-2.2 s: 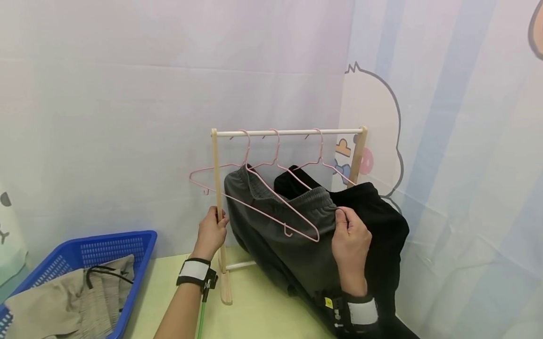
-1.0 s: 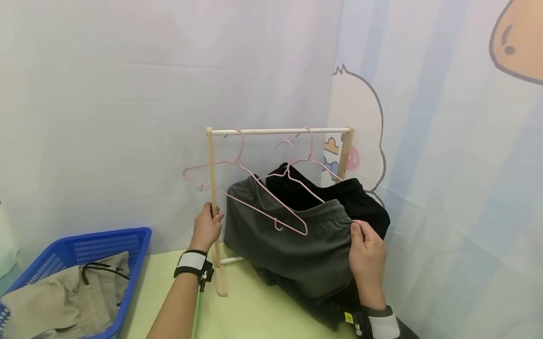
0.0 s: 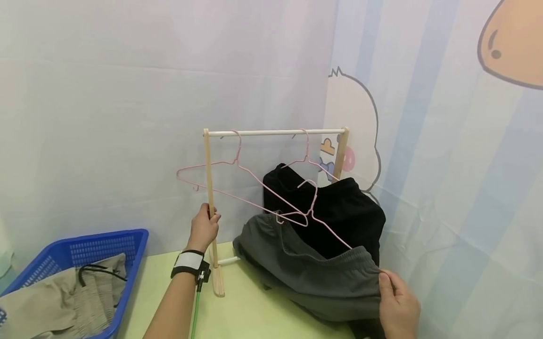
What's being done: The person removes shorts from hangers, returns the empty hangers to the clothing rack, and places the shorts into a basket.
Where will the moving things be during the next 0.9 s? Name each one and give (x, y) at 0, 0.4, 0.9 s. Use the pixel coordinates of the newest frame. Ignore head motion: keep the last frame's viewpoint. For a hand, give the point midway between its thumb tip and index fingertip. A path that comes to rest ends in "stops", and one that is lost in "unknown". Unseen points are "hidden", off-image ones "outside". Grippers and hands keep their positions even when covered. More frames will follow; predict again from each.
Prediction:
dark gray shorts: (307, 275) (319, 289) hidden
pink wire hanger: (310, 224) (321, 237) hidden
right hand: (383, 270) (401, 287) unknown

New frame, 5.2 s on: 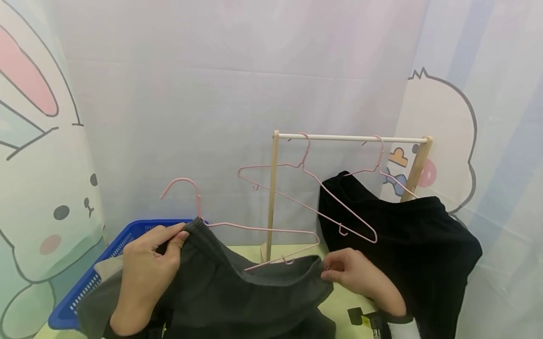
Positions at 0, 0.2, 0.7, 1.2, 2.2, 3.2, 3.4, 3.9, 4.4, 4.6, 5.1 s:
dark gray shorts: (225, 297) (221, 297) (213, 296) (224, 298) (234, 300) (234, 299) (235, 299) (235, 299) (230, 302) (232, 302) (250, 310)
pink wire hanger: (216, 234) (219, 235) (219, 234) (236, 242) (255, 248) (313, 240) (322, 240) (331, 243) (358, 244) (364, 243) (367, 235)
left hand: (194, 228) (197, 228) (196, 228) (215, 235) (232, 240) (226, 243) (223, 245) (220, 248) (208, 246) (209, 246) (246, 261)
right hand: (324, 275) (318, 295) (322, 277) (313, 236) (304, 249) (372, 242) (380, 243) (392, 247) (421, 249) (429, 250) (433, 246)

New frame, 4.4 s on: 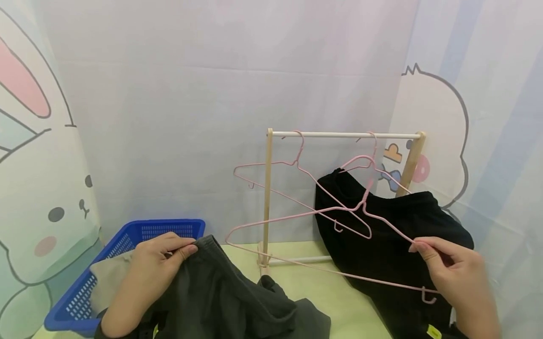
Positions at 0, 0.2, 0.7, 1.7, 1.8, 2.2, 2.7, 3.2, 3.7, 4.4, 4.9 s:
dark gray shorts: (225, 299) (227, 299) (245, 306) (279, 320) (279, 321) (275, 316) stops
pink wire hanger: (352, 240) (358, 239) (361, 231) (355, 231) (355, 231) (360, 226) (407, 214) (418, 208) (383, 203) (368, 190) (339, 188)
left hand: (203, 244) (204, 245) (241, 259) (279, 295) (278, 293) (276, 283) (276, 254) (274, 220) (272, 206) (274, 209) (274, 210)
right hand: (413, 244) (421, 244) (426, 240) (418, 241) (419, 241) (428, 240) (482, 243) (486, 237) (443, 226) (407, 190) (374, 184)

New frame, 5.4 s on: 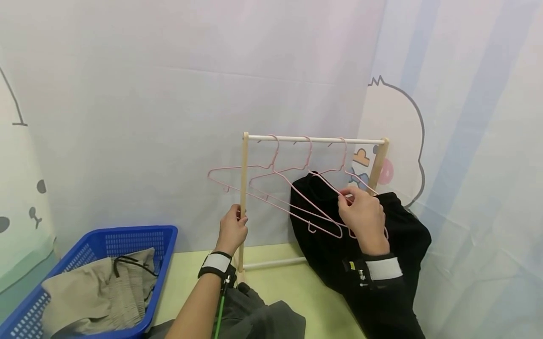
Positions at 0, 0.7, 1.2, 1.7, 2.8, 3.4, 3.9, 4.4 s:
dark gray shorts: (250, 318) (250, 318) (250, 318) (250, 318) outside outside (212, 325) hidden
left hand: (250, 213) (250, 212) (220, 219) (98, 247) (21, 316) (18, 318) (28, 317) unknown
right hand: (343, 194) (351, 201) (313, 233) (253, 272) outside (240, 326) (247, 282) unknown

